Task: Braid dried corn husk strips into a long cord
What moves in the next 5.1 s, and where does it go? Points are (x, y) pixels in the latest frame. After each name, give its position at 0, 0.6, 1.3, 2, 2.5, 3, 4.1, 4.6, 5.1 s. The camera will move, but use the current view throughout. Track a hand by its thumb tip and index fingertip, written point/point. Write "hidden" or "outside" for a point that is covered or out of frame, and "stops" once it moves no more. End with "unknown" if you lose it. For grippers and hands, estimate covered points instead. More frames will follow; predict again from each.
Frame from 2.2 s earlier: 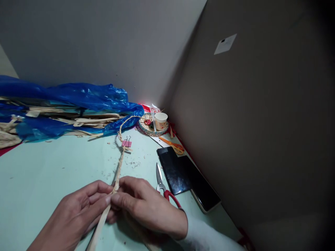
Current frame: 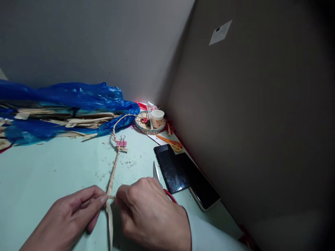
left hand: (111, 195)/(96, 219) (105, 199)/(108, 197) unknown
right hand: (119, 206)/(122, 219) (102, 203)/(110, 203) (107, 199)/(112, 221) (101, 200)/(90, 214) (101, 207)/(103, 236) (114, 218)/(114, 222) (103, 202)/(112, 225) (106, 206)/(94, 230) (92, 205)/(94, 245)

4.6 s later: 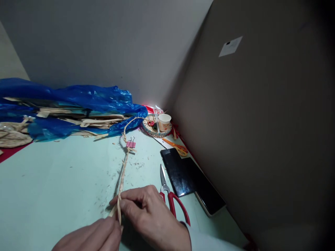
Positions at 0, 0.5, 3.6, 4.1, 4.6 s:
braided corn husk cord: (125, 166) (125, 166) hidden hidden (125, 143)
pink binder clip: (131, 144) (131, 144) (128, 141) (138, 140) (155, 124)
right hand: (121, 204)/(110, 225) (112, 201)/(115, 238) (127, 138)/(131, 138) (138, 141)/(138, 142) (155, 128)/(153, 128)

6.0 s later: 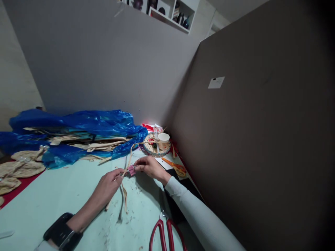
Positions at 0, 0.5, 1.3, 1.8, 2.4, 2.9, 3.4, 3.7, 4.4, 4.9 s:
braided corn husk cord: hidden (129, 155) (124, 159) (123, 159) (127, 160) stops
right hand: (134, 169)/(133, 169) (132, 167)/(130, 168) (127, 166)/(124, 168) (128, 166)/(125, 168) (133, 175)/(132, 168) (131, 179)/(129, 181) (131, 182)/(130, 188) (131, 183)/(128, 187) (129, 181)/(130, 190) (134, 182)/(132, 191)

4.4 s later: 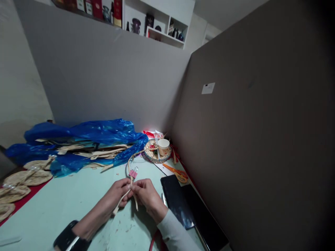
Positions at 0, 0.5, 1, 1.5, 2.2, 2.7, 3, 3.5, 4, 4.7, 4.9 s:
braided corn husk cord: (128, 165) (130, 165) (128, 165) (131, 168) (131, 171) (131, 170) (131, 170) (133, 178) (131, 169) stops
wide dried corn husk: hidden hidden hidden hidden hidden (118, 144) (111, 151) (106, 155) (104, 144) (105, 141) (108, 141)
left hand: (137, 182)/(132, 189) (129, 187)/(132, 196) (133, 187)/(132, 193) (128, 190)/(135, 195) (129, 190)/(133, 196) (130, 190)/(132, 197) (130, 189)/(131, 196) (130, 189)/(132, 197) (130, 190)/(135, 196) stops
right hand: (130, 188)/(131, 197) (135, 189)/(133, 199) (134, 175)/(136, 184) (120, 147)/(120, 148) (128, 143)/(122, 144) (131, 142)/(129, 142) (122, 147)/(123, 148) (122, 162)/(126, 158) (119, 148)/(119, 152) (118, 145)/(121, 148) (118, 149)/(123, 150)

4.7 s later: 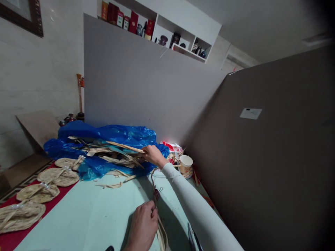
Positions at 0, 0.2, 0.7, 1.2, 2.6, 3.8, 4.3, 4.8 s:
braided corn husk cord: (153, 183) (153, 183) (154, 183) (154, 197) (164, 170) (162, 172) (161, 173) (161, 175)
wide dried corn husk: (129, 147) (132, 148) (114, 153) (114, 161) (153, 199) (157, 211) (160, 219) (162, 214)
left hand: (150, 209)/(156, 218) (152, 209)/(157, 217) (150, 210)/(157, 213) (150, 210)/(155, 214) (165, 211)/(160, 214) (168, 217)/(162, 213) (170, 216)/(164, 213) (168, 214)/(158, 219)
right hand: (141, 154)/(143, 157) (140, 158)/(145, 160) (131, 163)/(133, 165) (133, 161)/(130, 162) (167, 209)/(170, 215) (168, 221)/(166, 220) (173, 230)/(167, 224) (175, 217)/(174, 215)

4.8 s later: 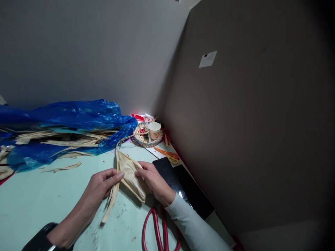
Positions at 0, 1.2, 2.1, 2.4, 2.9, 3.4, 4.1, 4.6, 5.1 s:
braided corn husk cord: (119, 144) (120, 145) (115, 151) stops
wide dried corn husk: (132, 177) (129, 178) (188, 147) (189, 160) (191, 178) stops
narrow corn husk strip: hidden hidden (124, 188) (124, 188) (136, 181) (123, 203) (131, 219) (131, 222) (111, 219)
left hand: (128, 175)/(120, 182) (130, 179)/(126, 180) (126, 181)/(124, 185) (127, 179)/(125, 183) (122, 175)/(125, 174) unknown
right hand: (134, 176)/(134, 175) (126, 178)/(126, 178) (199, 150)/(198, 161) (165, 164)/(163, 161) (131, 159)/(130, 167) (121, 183)/(123, 188) (124, 189)/(125, 195) (123, 193)/(124, 199) (124, 180)/(126, 181)

